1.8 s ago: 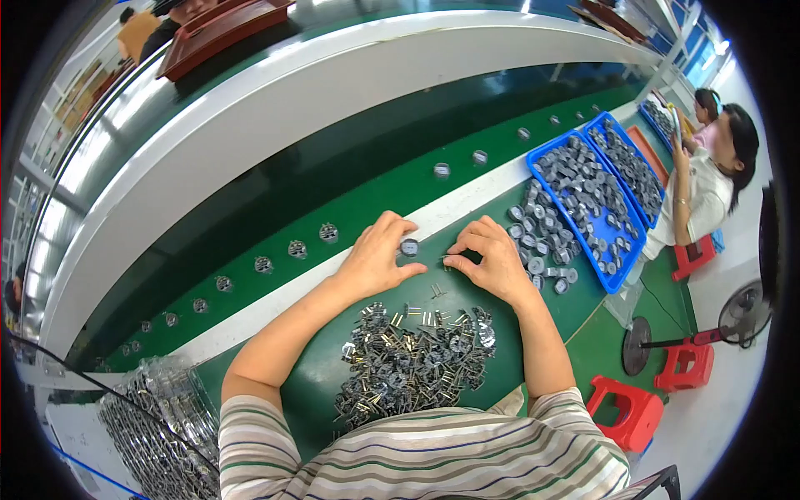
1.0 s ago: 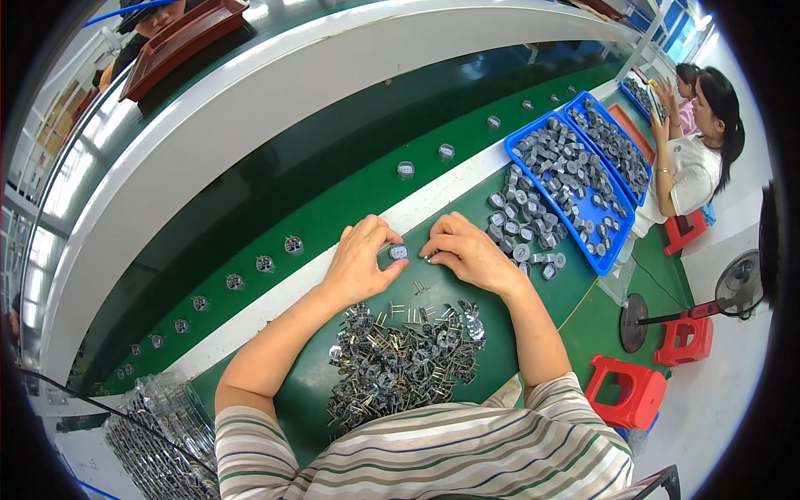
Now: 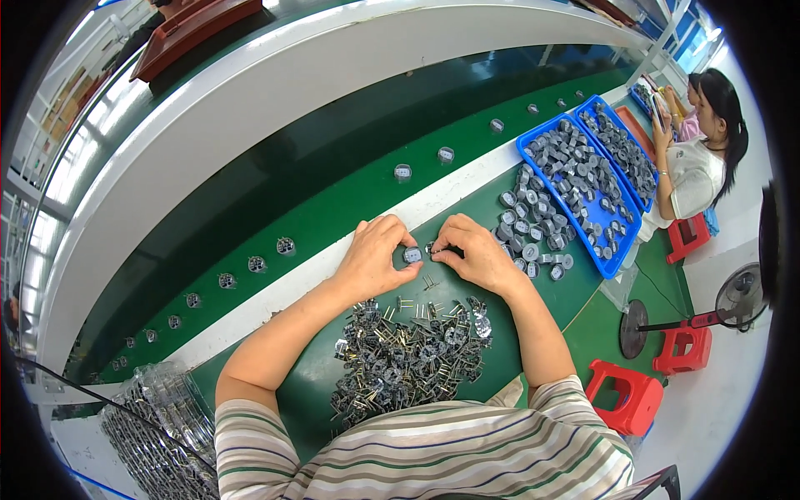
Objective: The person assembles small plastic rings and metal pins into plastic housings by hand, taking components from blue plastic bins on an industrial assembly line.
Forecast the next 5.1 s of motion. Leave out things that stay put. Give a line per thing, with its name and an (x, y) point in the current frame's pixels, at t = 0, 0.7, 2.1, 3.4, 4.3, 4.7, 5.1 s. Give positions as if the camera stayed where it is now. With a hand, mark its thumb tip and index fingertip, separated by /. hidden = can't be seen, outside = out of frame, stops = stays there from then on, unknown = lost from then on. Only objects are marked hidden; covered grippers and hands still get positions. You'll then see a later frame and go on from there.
gray plastic housing: (412, 255) (412, 256) (325, 202) (302, 218) stops
gray plastic housing: (402, 172) (402, 172) (402, 172) (417, 253) (328, 213) stops
gray plastic housing: (445, 155) (445, 155) (445, 155) (445, 155) (389, 243) (405, 257) (401, 261)
metal pin insert: (430, 250) (422, 256) (327, 198) (302, 217) stops
metal pin insert: (430, 284) (430, 284) (426, 258) (417, 251) (328, 211) stops
metal pin insert: hidden hidden hidden hidden (401, 303) (436, 245) (440, 231)
left hand: (416, 265)/(406, 248) (417, 268)/(410, 248) (338, 209)/(327, 192) (410, 268)/(406, 247) (400, 254)/(414, 233) (409, 272)/(415, 254) (418, 278)/(419, 256)
right hand: (438, 257)/(442, 250) (426, 251)/(429, 247) (425, 280)/(432, 273) (435, 248)/(441, 228) (405, 314)/(402, 298) (445, 240)/(448, 237) (454, 243)/(462, 228)

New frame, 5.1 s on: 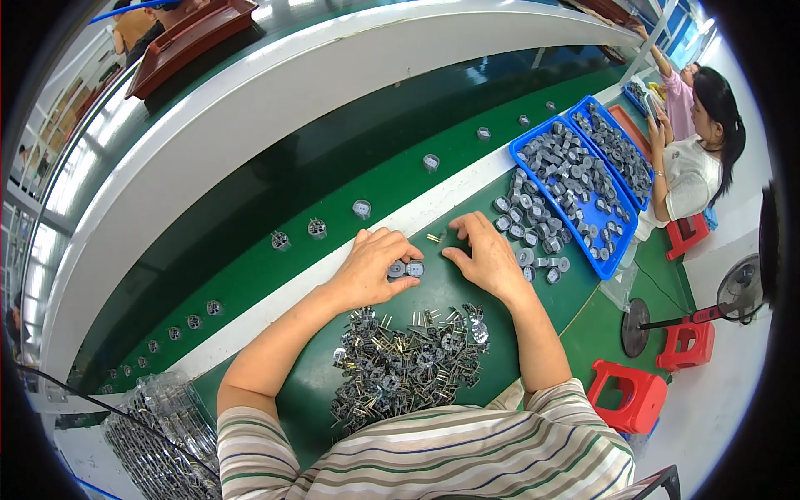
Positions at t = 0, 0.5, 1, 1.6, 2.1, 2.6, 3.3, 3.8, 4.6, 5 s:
gray plastic housing: (396, 269) (395, 271) (394, 272) (390, 276) (371, 286) stops
gray plastic housing: (415, 269) (414, 269) (412, 272) (408, 274) (382, 242) (321, 217) stops
gray plastic housing: (361, 209) (361, 209) (361, 209) (361, 209) (361, 209) (376, 228) (395, 254) (403, 260) (365, 226) (340, 229)
metal pin insert: (436, 237) (437, 252) (414, 269) (413, 269) (388, 239) (321, 216) stops
metal pin insert: hidden hidden hidden hidden (424, 305) (426, 262) (431, 261) (425, 264) (366, 224) (340, 227)
left hand: (416, 285)/(416, 263) (416, 285)/(414, 263) (418, 284)/(408, 264) (420, 285)/(414, 264) (401, 249)/(395, 234) (332, 235)/(325, 204) (404, 265)/(400, 241) (407, 271)/(403, 251) (373, 235)/(366, 220) (352, 220)/(345, 198)
right hand: (451, 250)/(458, 234) (438, 263)/(447, 254) (420, 265)/(425, 260) (426, 271)/(432, 257) (436, 309)/(433, 290) (433, 262)/(435, 258) (446, 260)/(446, 252) (431, 260)/(433, 252) (421, 313)/(418, 292) (415, 331)/(419, 320)

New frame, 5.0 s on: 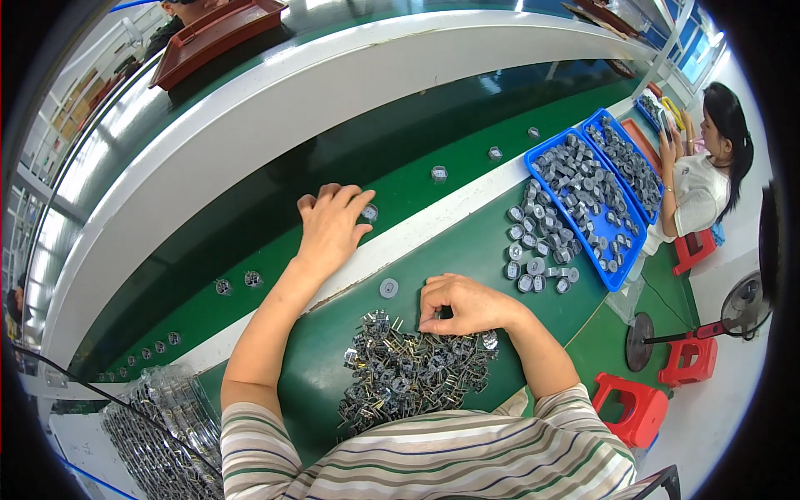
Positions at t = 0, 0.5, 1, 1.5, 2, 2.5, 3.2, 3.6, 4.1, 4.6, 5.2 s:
gray plastic housing: (389, 287) (389, 287) (389, 287) (389, 287) (389, 287) (398, 293) (409, 272) (415, 261) (421, 268) (419, 268) (332, 205)
gray plastic housing: (310, 261) (221, 301) stops
gray plastic housing: (369, 212) (417, 259) (418, 262) (416, 264) (356, 213) (255, 274) stops
metal pin insert: (360, 229) (329, 231) (329, 231) (329, 231) (329, 231) (329, 231) (329, 231) (329, 231) (329, 231) (329, 231) hidden
metal pin insert: (422, 327) (429, 273) (447, 266) (417, 262) (356, 211) (339, 222) stops
metal pin insert: hidden hidden hidden hidden (428, 312) (434, 262) (445, 263) (447, 262) (427, 267) (421, 267) (334, 202)
left hand: (366, 223)/(360, 201) (418, 273)/(422, 251) (421, 275)/(416, 254) (421, 279)/(414, 256) (364, 223)/(354, 211) (395, 313)/(410, 289) (421, 283)/(421, 274) (416, 282)/(421, 250) (419, 283)/(419, 259) (417, 282)/(413, 261) (334, 215)/(326, 200)
right hand: (425, 336)/(429, 325) (434, 273)/(440, 274) (449, 262)/(455, 255) (425, 260)/(431, 255) (438, 321)/(440, 310) (440, 265)/(448, 260) (447, 258)/(453, 257) (449, 257)/(453, 255) (429, 265)/(435, 258) (427, 263)/(432, 260) (428, 334)/(420, 319)

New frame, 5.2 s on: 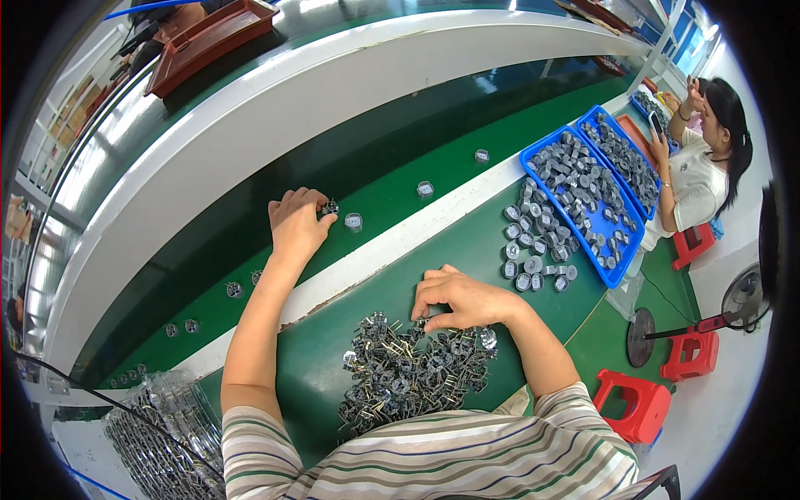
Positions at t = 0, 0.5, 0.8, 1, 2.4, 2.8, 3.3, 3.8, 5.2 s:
gray plastic housing: (329, 209) (281, 240) (232, 275) stops
gray plastic housing: (354, 221) (356, 225) (414, 271) (417, 272) (251, 286) stops
gray plastic housing: (425, 190) (425, 190) (425, 190) (425, 190) (413, 267) (416, 267) (418, 275) (417, 278) hidden
gray plastic housing: hidden hidden hidden hidden (427, 253) (426, 250) (403, 277) (404, 277) (395, 298)
gray plastic housing: (481, 155) (481, 155) (481, 155) (481, 155) (481, 155) (481, 155) (481, 155) (481, 155) (340, 242)
metal pin insert: (330, 206) (303, 223) (284, 236) stops
metal pin insert: (420, 324) (438, 277) (438, 280) (418, 270) (329, 232) stops
metal pin insert: hidden hidden hidden hidden (410, 318) (450, 266) (433, 271) (417, 277) hidden
left hand: (332, 218)/(323, 204) (358, 235)/(353, 217) (421, 288)/(418, 265) (421, 290)/(413, 265) (413, 278)/(428, 249) (414, 286)/(415, 265) (424, 296)/(414, 268) (426, 296)/(412, 271) (344, 251)/(352, 227)
right hand: (427, 335)/(418, 321) (447, 270)/(449, 266) (440, 278)/(440, 270) (424, 267)/(428, 261) (422, 318)/(420, 309) (457, 262)/(456, 252) (437, 265)/(447, 261) (424, 276)/(431, 271) (432, 362)/(420, 340)

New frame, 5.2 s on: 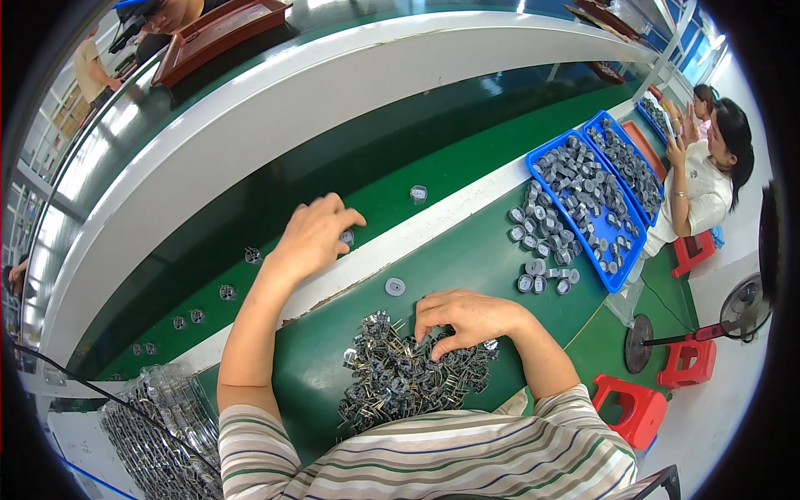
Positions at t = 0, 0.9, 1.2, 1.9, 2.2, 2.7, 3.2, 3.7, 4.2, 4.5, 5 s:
gray plastic housing: (346, 237) (407, 254) (416, 260) (418, 267) (419, 267) (416, 266) (369, 210) (337, 217) (309, 223) stops
gray plastic housing: (419, 194) (419, 194) (419, 194) (419, 194) (419, 194) (419, 194) (419, 194) (419, 194) (425, 244) (440, 266) (439, 268)
metal pin insert: hidden (450, 255) (453, 254) (420, 266) (420, 266) (417, 265) (370, 208) (338, 215) (309, 222) stops
metal pin insert: hidden (433, 280) (433, 280) (433, 280) (433, 280) (433, 280) (437, 282) (438, 282) (441, 260) (427, 266) (427, 268)
left hand: (346, 248)/(355, 224) (408, 269)/(404, 244) (418, 276)/(412, 254) (422, 284)/(412, 261) (422, 283)/(412, 262) (421, 283)/(411, 263) (370, 223)/(362, 204) (341, 232)/(344, 205) (396, 259)/(399, 237) (418, 281)/(418, 248) (418, 284)/(414, 261)
right hand: (433, 361)/(421, 339) (459, 253)/(463, 253) (453, 252)/(462, 247) (424, 263)/(431, 260) (425, 262)/(430, 259) (426, 264)/(432, 261) (437, 284)/(433, 272) (433, 279)/(439, 274) (433, 260)/(438, 258) (421, 261)/(426, 258) (423, 264)/(429, 260)

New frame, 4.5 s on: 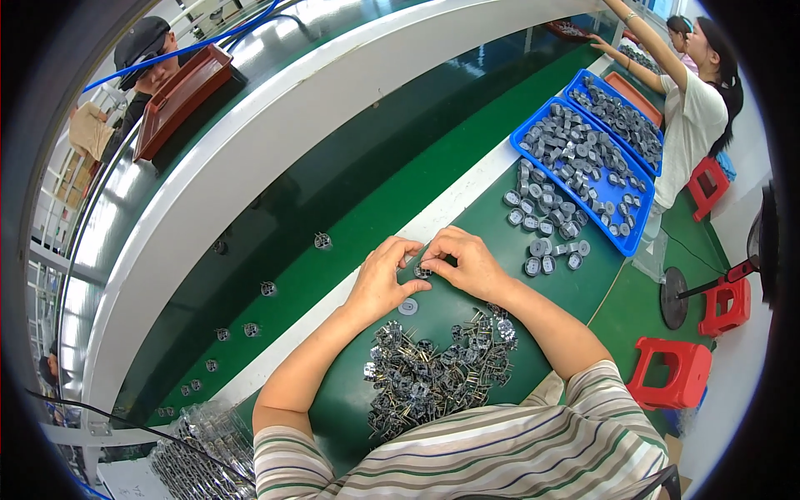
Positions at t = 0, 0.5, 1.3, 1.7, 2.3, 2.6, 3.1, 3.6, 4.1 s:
gray plastic housing: (408, 306) (408, 306) (408, 306) (408, 306) (408, 306) (406, 295) (417, 266) stops
gray plastic housing: (421, 271) (419, 274) (371, 275) (354, 264) (325, 244) stops
metal pin insert: (422, 270) (421, 273) (382, 268) (362, 259) (325, 243) stops
metal pin insert: hidden hidden hidden hidden (440, 276) (453, 283) (438, 256) (444, 247) (442, 258)
left hand: (428, 284)/(421, 252) (429, 286)/(420, 265) (410, 264)/(403, 247) (351, 236)/(341, 213) (410, 313)/(412, 289) (412, 310)/(411, 293) (424, 275)/(421, 257) (428, 286)/(420, 261) (417, 287)/(422, 263)
right hand: (426, 264)/(431, 260) (428, 267)/(433, 261) (466, 301)/(452, 267) (508, 339)/(474, 293) (445, 277)/(433, 266) (457, 276)/(456, 273) (445, 257)/(447, 255) (448, 249)/(449, 240) (444, 254)/(450, 251)

